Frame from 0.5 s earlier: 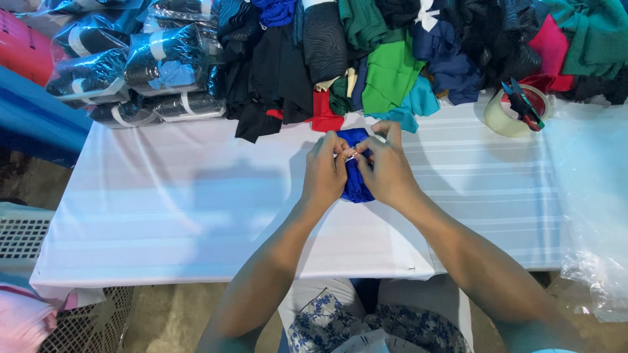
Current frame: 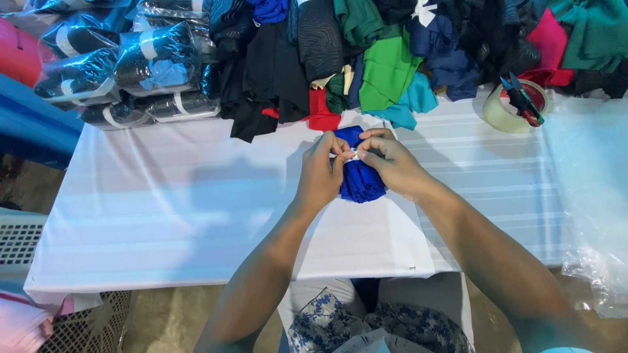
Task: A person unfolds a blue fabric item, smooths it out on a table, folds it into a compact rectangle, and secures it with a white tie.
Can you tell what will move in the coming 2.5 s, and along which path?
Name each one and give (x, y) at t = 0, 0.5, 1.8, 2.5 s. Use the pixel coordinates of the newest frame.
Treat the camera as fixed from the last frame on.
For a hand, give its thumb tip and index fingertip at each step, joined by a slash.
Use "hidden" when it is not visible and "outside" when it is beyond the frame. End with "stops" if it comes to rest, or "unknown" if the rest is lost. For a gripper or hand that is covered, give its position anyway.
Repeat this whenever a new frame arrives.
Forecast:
left hand: (350, 148)/(339, 155) (351, 151)/(340, 157) (343, 144)/(332, 149) (343, 154)/(355, 142)
right hand: (361, 151)/(355, 155) (357, 162)/(359, 163) (374, 149)/(377, 150) (386, 144)/(380, 142)

